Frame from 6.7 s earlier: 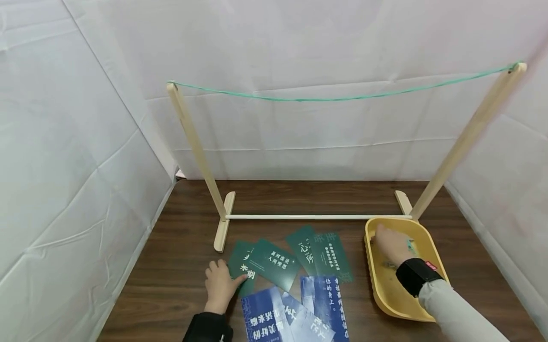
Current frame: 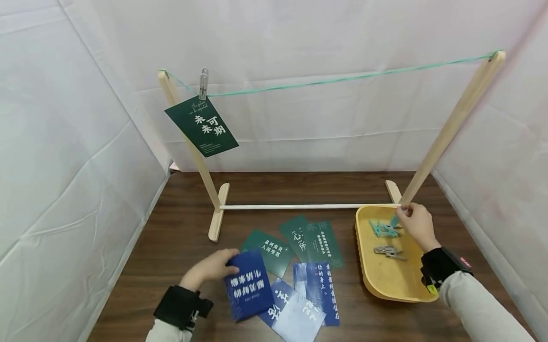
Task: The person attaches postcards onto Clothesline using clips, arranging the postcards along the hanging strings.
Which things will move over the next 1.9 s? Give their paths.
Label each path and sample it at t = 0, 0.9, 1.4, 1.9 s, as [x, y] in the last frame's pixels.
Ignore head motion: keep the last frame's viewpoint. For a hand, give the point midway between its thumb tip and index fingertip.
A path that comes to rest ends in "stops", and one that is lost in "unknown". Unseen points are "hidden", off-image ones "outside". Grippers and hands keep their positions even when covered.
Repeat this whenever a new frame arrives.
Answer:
blue postcard reading 愿美好的生活来临: [248, 284] [261, 158] [266, 175] [247, 137]
light blue clothespin: [396, 219] [300, 174] [292, 163] [253, 76]
left hand: [246, 262] [253, 176] [254, 167] [245, 145]
right hand: [395, 208] [303, 160] [287, 154] [261, 74]

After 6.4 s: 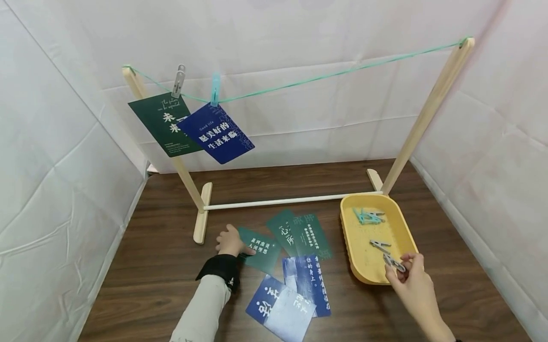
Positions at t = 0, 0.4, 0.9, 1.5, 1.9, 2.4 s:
green postcard reading 星河滚烫 人间理想: [257, 251] [245, 240] [254, 215] [262, 152] [263, 134] [262, 129]
gray clothespin: [394, 263] [390, 274] [394, 260] [306, 148] [255, 80] [252, 78]
left hand: [246, 238] [237, 232] [240, 212] [246, 152] [244, 134] [246, 126]
right hand: [392, 259] [394, 272] [399, 251] [318, 144] [261, 78] [256, 71]

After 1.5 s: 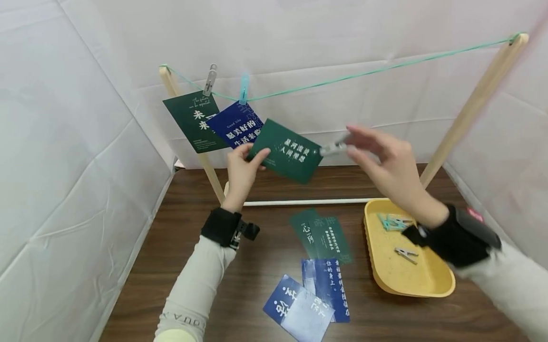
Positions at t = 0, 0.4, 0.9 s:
green postcard reading 星河滚烫 人间理想: [287, 151] [288, 133] [287, 128]
gray clothespin: [334, 148] [284, 79] [281, 77]
left hand: [270, 151] [270, 133] [272, 125]
right hand: [346, 144] [291, 77] [285, 70]

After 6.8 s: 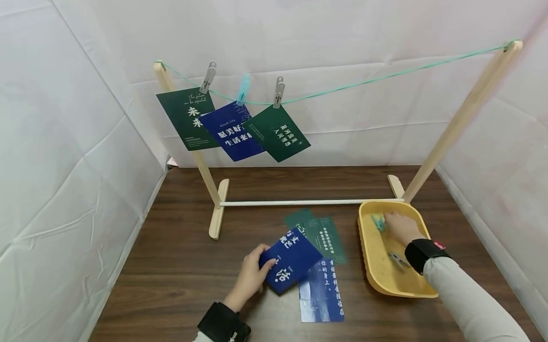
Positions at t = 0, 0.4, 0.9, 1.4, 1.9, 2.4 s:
blue postcard reading 万丈光芒 生活: [289, 260] [284, 241] [290, 209] [309, 165] [320, 136] hidden
light blue clothespin: [382, 224] [383, 207] [385, 180] [388, 143] [346, 77] hidden
left hand: [277, 253] [275, 239] [281, 214] [301, 179] [318, 151] unknown
right hand: [384, 226] [382, 228] [387, 206] [386, 132] [353, 79] unknown

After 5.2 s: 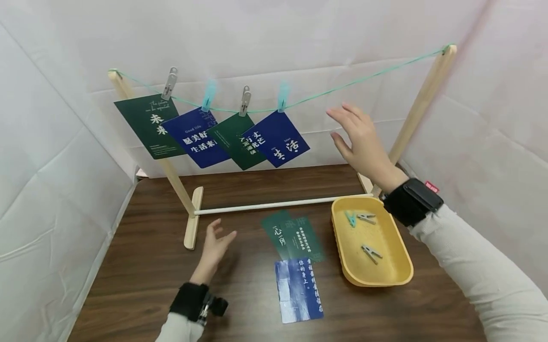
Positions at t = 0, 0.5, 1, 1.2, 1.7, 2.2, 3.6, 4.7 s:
green postcard reading 心之所向: [283, 236] [283, 236] [283, 236] [283, 236] [283, 236] [283, 232] [282, 214] hidden
gray clothespin: [372, 254] [372, 254] [367, 250] [367, 251] [391, 250] [389, 274] [366, 217] hidden
left hand: [232, 223] [221, 264] [240, 243] [253, 215] [274, 208] [275, 217] [269, 203] unknown
right hand: [329, 125] [354, 193] [367, 251] [368, 249] [389, 247] [389, 269] [367, 216] unknown

